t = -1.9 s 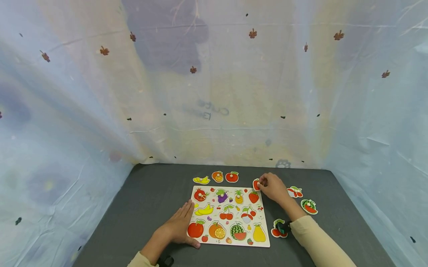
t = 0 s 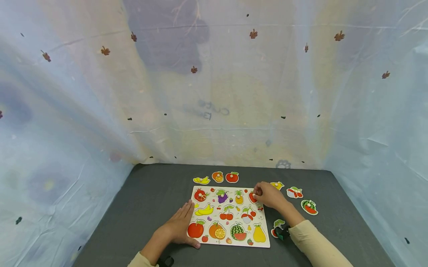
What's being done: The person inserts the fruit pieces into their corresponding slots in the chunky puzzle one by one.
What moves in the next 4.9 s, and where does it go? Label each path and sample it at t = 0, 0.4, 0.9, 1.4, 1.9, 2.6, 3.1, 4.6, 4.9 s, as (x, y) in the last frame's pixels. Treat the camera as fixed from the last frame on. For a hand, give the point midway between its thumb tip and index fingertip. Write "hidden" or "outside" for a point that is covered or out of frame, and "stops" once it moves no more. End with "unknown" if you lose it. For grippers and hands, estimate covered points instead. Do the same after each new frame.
right hand: (252, 198) (252, 198) (252, 198) (252, 198) (247, 195) (227, 189) (216, 184) (200, 181) (199, 182)

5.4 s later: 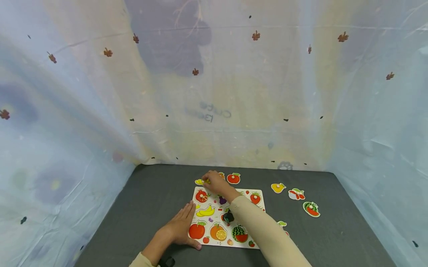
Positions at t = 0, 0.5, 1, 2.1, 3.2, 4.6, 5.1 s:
yellow banana puzzle piece: (203, 182) (203, 183) (204, 182) (206, 185) (207, 201) (204, 211) (204, 211)
right hand: (199, 183) (201, 184) (202, 183) (204, 186) (205, 203) (202, 213) (201, 214)

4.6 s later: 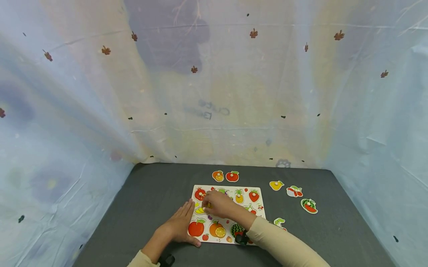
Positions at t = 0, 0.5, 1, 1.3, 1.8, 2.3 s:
right hand: (201, 211) (200, 211) (201, 212) (202, 210) (208, 206) (219, 203)

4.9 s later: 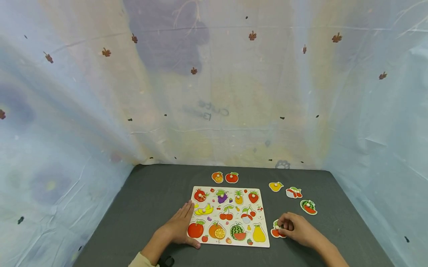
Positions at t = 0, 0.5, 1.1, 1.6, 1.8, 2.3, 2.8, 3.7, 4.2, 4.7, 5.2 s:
red cherries puzzle piece: (278, 230) (278, 230) (277, 224) (272, 219) (269, 216) (259, 213) (248, 212) (232, 211) (227, 213) stops
right hand: (276, 231) (274, 231) (273, 224) (268, 218) (265, 215) (255, 213) (244, 211) (229, 212) (224, 214) stops

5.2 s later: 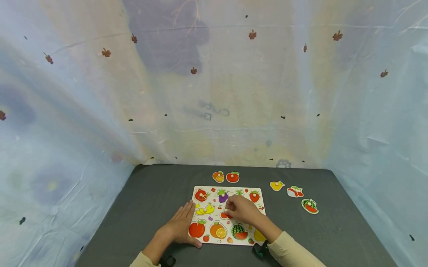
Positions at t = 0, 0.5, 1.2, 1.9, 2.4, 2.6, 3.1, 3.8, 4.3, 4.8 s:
right hand: (224, 214) (224, 214) (232, 215) (240, 212) (256, 207) (263, 205) (277, 201) (290, 193) (297, 191) (295, 192)

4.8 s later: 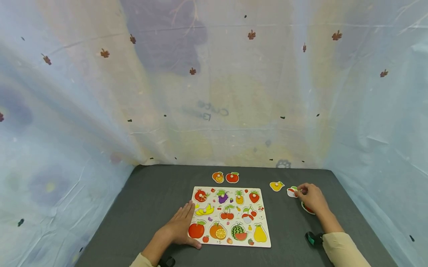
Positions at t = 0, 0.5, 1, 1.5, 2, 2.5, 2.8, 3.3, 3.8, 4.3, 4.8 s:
red and white lychee puzzle piece: (294, 192) (294, 192) (293, 193) (290, 191) (281, 193) (273, 195) (270, 197) (264, 201) (256, 207) (251, 213) (249, 215)
right hand: (295, 192) (296, 193) (295, 194) (291, 192) (281, 194) (274, 196) (271, 197) (264, 201) (257, 207) (251, 212) (249, 214)

